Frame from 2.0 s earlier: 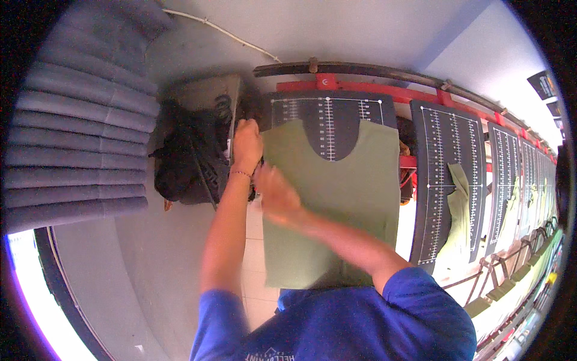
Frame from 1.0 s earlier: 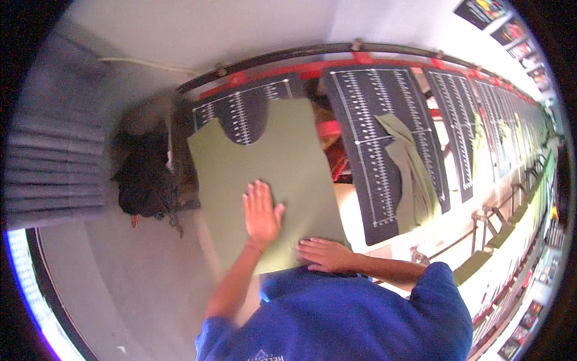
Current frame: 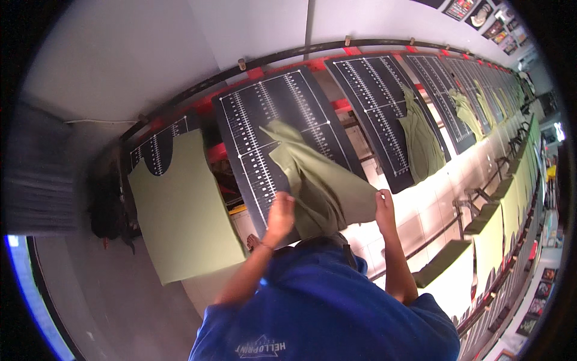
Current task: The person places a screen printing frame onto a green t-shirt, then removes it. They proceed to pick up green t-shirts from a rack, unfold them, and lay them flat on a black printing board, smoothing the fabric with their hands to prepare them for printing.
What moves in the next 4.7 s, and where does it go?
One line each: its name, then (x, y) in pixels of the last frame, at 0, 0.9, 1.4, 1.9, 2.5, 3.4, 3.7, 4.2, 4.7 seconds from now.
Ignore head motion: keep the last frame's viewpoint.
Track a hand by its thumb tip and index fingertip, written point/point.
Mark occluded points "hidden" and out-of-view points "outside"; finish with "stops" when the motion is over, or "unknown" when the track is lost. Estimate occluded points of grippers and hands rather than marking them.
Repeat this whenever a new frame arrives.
olive green t-shirt panel: (317, 188) (365, 187) (352, 205) (272, 64) (288, 144) (305, 179) (303, 181) (302, 179) (299, 174)
left hand: (291, 200)/(290, 197) (254, 201)/(280, 171) (246, 225)/(242, 195) (137, 95)/(142, 79) (243, 209)/(243, 212) (255, 165)/(252, 161) (250, 136)/(247, 130) (252, 129)/(250, 121) (245, 127)/(242, 125)
right hand: (378, 193)/(375, 195) (442, 198)/(405, 163) (467, 149)/(443, 122) (407, 23)/(388, 20) (364, 151)/(357, 153) (334, 121)/(337, 118) (326, 115)/(330, 106) (304, 108)/(301, 100) (309, 103)/(310, 100)

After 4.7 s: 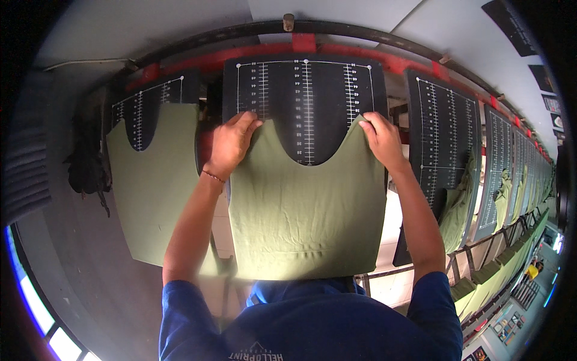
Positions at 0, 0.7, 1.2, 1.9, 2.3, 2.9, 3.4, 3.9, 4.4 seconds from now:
olive green t-shirt panel: (307, 209) (307, 195) (307, 194) (306, 189) (305, 188) (307, 194) (308, 186) (308, 187) (303, 189)
left hand: (259, 122)/(255, 118) (259, 95)/(252, 92) (259, 93)/(251, 90) (236, 269)/(232, 270) (228, 265)/(225, 268) (231, 192)/(226, 190) (233, 108)/(223, 100) (214, 109)/(213, 105) (279, 242)/(261, 223)
right hand: (360, 122)/(363, 117) (359, 92)/(362, 88) (356, 89)/(365, 83) (376, 263)/(376, 263) (377, 263)/(377, 262) (329, 169)/(337, 140) (279, 230)/(258, 203) (222, 173)/(225, 137) (338, 118)/(342, 86)

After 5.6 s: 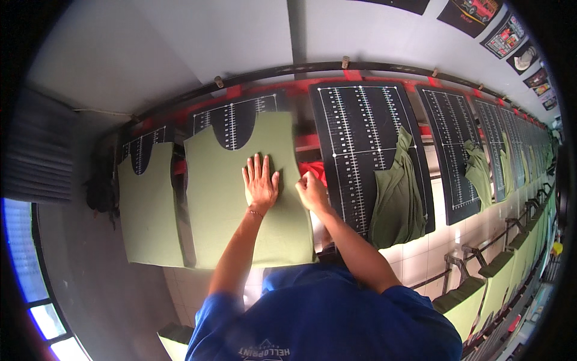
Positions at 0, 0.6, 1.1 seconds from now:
left hand: (276, 174)/(265, 157) (311, 206)/(307, 182) (355, 235)/(356, 229)
right hand: (297, 181)/(303, 181) (339, 199)/(345, 192) (370, 240)/(377, 234)

